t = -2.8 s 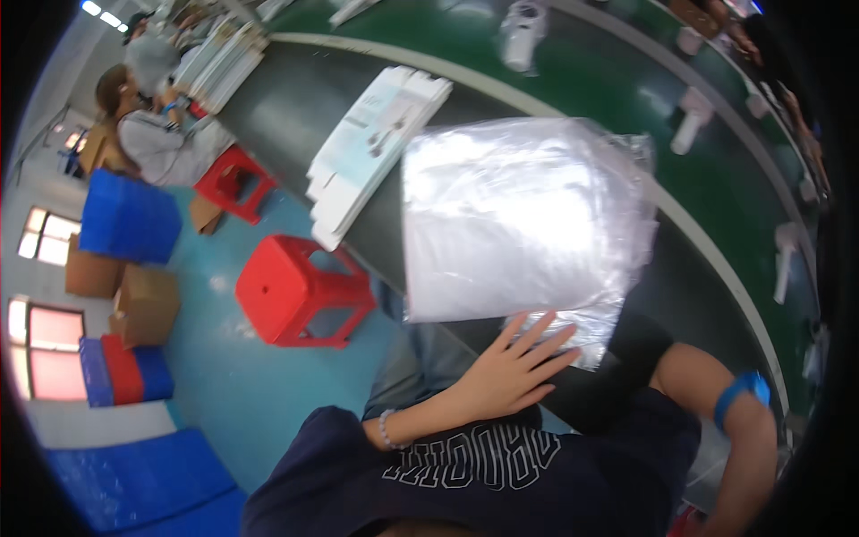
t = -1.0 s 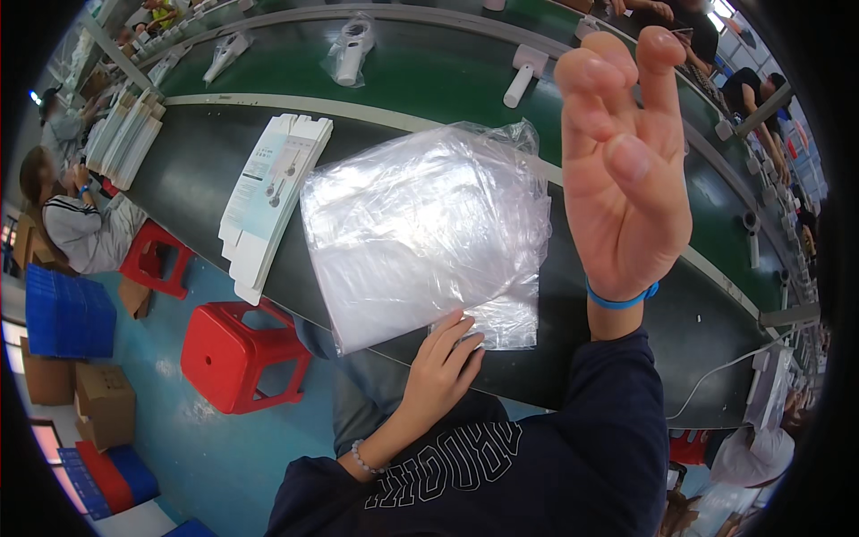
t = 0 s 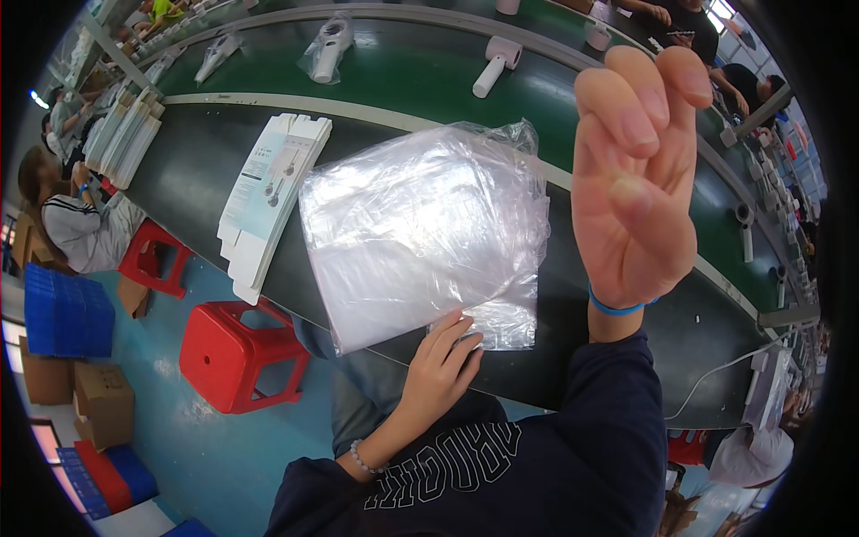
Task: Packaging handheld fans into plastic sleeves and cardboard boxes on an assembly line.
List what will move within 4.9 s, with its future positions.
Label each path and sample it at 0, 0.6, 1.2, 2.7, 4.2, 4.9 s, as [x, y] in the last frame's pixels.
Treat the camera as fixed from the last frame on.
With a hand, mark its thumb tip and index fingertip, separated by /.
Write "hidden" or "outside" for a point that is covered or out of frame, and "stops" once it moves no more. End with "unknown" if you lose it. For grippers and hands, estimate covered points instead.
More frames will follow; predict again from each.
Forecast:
white handheld fan: [495, 64] [495, 64] [495, 64] [484, 91] [582, 397] [548, 353]
clear plastic sleeve: hidden hidden hidden [495, 335] [539, 331] [531, 326]
right hand: [620, 219]/[691, 91] [609, 233]/[691, 85] [494, 87]/[522, 49] [503, 103]/[516, 73] [598, 385]/[632, 341] [536, 361]/[585, 310]

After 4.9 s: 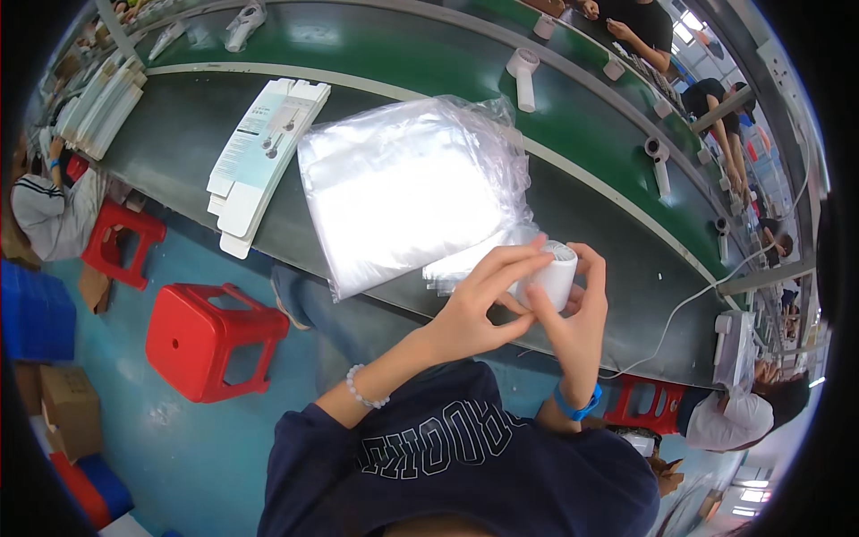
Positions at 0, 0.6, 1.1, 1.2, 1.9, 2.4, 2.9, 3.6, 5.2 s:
white handheld fan: [545, 273] [526, 258] [542, 158] [546, 81] [384, 46] stops
white handheld fan: [523, 77] [523, 77] [523, 77] [523, 77] [499, 72] [484, 55] [488, 66] [584, 327] [530, 245]
clear plastic sleeve: [526, 252] [520, 241] [529, 160] [518, 88] [384, 47] stops
clear plastic sleeve: hidden hidden hidden hidden [504, 287] [483, 290] [491, 279] [522, 273] [526, 240]
left hand: [528, 316]/[551, 258] [520, 303]/[540, 249] [502, 289]/[516, 241] [491, 315]/[507, 276] [478, 348]/[487, 311] [461, 336]/[480, 315] [478, 309]/[488, 290] [486, 306]/[508, 278] [524, 282]/[544, 204]
right hand: [531, 289]/[567, 245] [525, 274]/[560, 217] [544, 191]/[576, 139] [574, 100]/[592, 78] [472, 43]/[492, 35] [463, 36]/[485, 22] [504, 54]/[491, 60] [665, 354]/[619, 290] [512, 304]/[533, 258]

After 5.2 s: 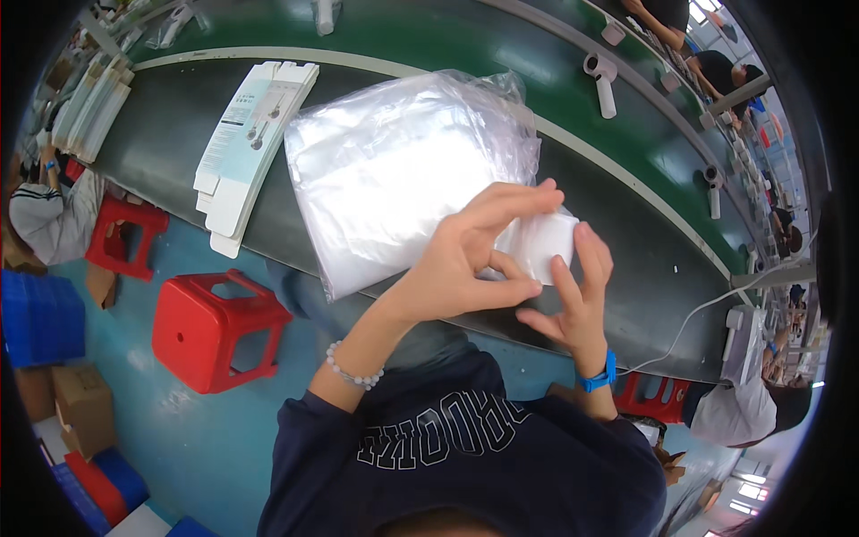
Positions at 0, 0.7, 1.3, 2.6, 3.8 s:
white handheld fan: [540, 244] [566, 65] [378, 6] stops
white handheld fan: [603, 83] [586, 74] [579, 71] [621, 286] [548, 279]
clear plastic sleeve: [534, 242] [563, 71] [376, 9] stops
clear plastic sleeve: hidden hidden [474, 256] [486, 287] [556, 257]
left hand: [531, 286]/[556, 199] [505, 300]/[531, 260] [471, 348]/[497, 322] [479, 297]/[492, 266] [516, 315]/[551, 268]
right hand: [518, 302]/[543, 256] [609, 46]/[593, 41] [562, 47]/[569, 34] [699, 302]/[656, 218] [523, 294]/[563, 256]

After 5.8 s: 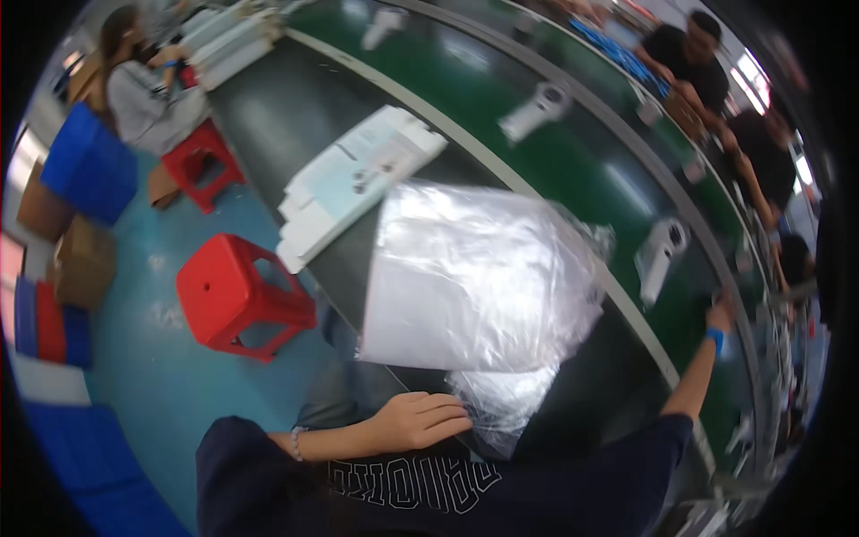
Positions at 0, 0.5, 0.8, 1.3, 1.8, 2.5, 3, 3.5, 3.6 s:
white handheld fan: hidden [738, 323] [721, 362] [633, 440] [537, 477] [542, 466] [531, 456] [534, 444] [607, 408]
clear plastic sleeve: [499, 407] [512, 392] [513, 394] [513, 403] [504, 394] [537, 420] [542, 430] [532, 454] [598, 412]
left hand: [447, 425]/[467, 416] [448, 411]/[456, 402] [454, 402]/[467, 390] [470, 397]/[476, 400] [462, 399]/[484, 386] [488, 451]/[523, 443] [489, 476]/[534, 468] [465, 507]/[507, 498] outside
right hand: [717, 305]/[725, 281] [737, 307]/[757, 315] [716, 355]/[740, 360] [638, 495]/[650, 441] [534, 529]/[577, 464] [533, 490]/[572, 457] [503, 476]/[548, 450] [502, 449]/[554, 438] [571, 414]/[636, 394]

